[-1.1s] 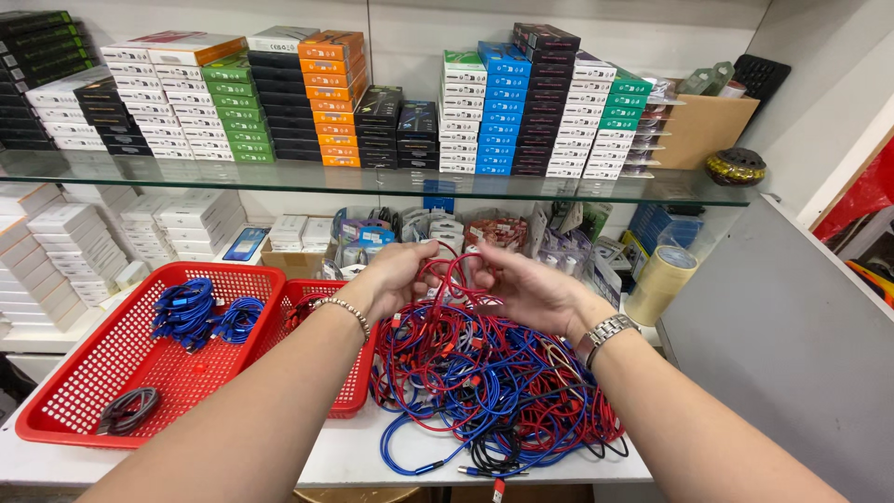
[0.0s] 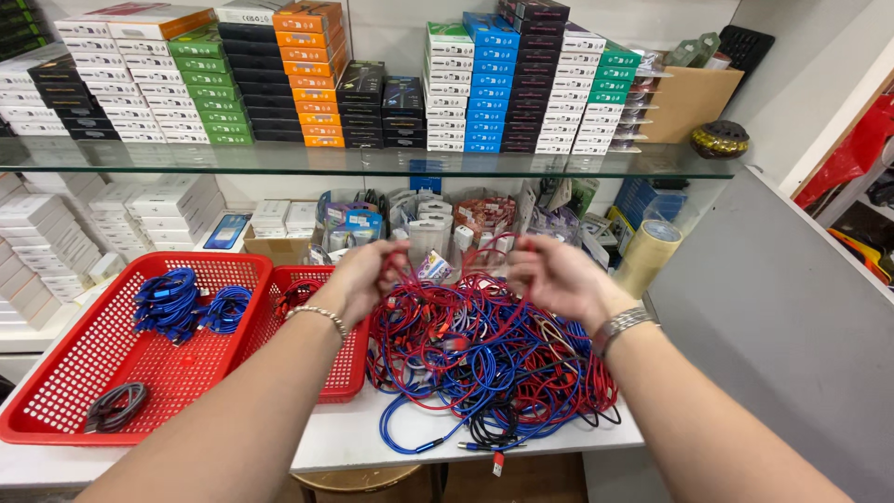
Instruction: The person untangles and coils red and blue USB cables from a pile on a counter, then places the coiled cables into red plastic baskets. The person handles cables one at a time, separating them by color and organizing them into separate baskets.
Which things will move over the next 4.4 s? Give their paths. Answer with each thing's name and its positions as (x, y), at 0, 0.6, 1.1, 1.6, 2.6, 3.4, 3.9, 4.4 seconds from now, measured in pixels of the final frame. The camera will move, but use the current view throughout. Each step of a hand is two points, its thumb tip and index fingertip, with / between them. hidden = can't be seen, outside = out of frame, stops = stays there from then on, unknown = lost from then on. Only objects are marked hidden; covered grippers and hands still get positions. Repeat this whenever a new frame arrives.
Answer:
red braided USB cable: (454, 275) (436, 255) (451, 245) (509, 254) (524, 282) (489, 211) (493, 266) (474, 257)
left hand: (394, 246)/(408, 247) (398, 226)/(414, 220) (433, 221)/(450, 213) (365, 260)/(384, 267) (482, 305)/(497, 296) (408, 214)/(421, 224) (477, 230)/(496, 246) (468, 229)/(486, 242)
right hand: (519, 235)/(525, 248) (557, 268)/(561, 255) (473, 266)/(471, 244) (693, 190)/(691, 183) (583, 226)/(574, 208) (529, 246)/(509, 251) (541, 296)/(527, 286) (536, 281)/(532, 296)

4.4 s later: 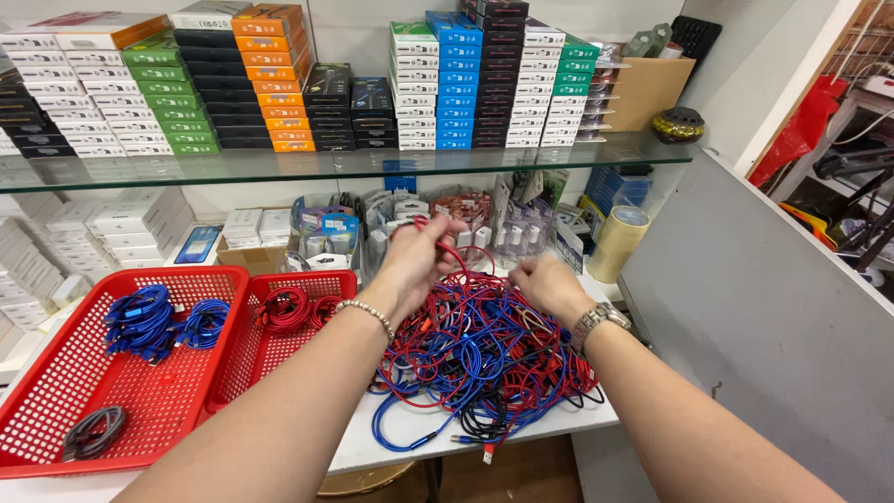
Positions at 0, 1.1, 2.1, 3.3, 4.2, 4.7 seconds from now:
red braided USB cable: (447, 251) (454, 258) (485, 257) (469, 242) (476, 230) (467, 274)
left hand: (439, 224)/(458, 236) (430, 235)/(439, 261) (467, 249)/(472, 280) (464, 227)/(466, 260) (460, 194)/(479, 193) (469, 255)/(475, 288)
right hand: (508, 271)/(506, 286) (477, 257)/(466, 273) (515, 248)/(504, 265) (540, 199)/(535, 212) (474, 293)/(455, 296) (537, 234)/(529, 246)

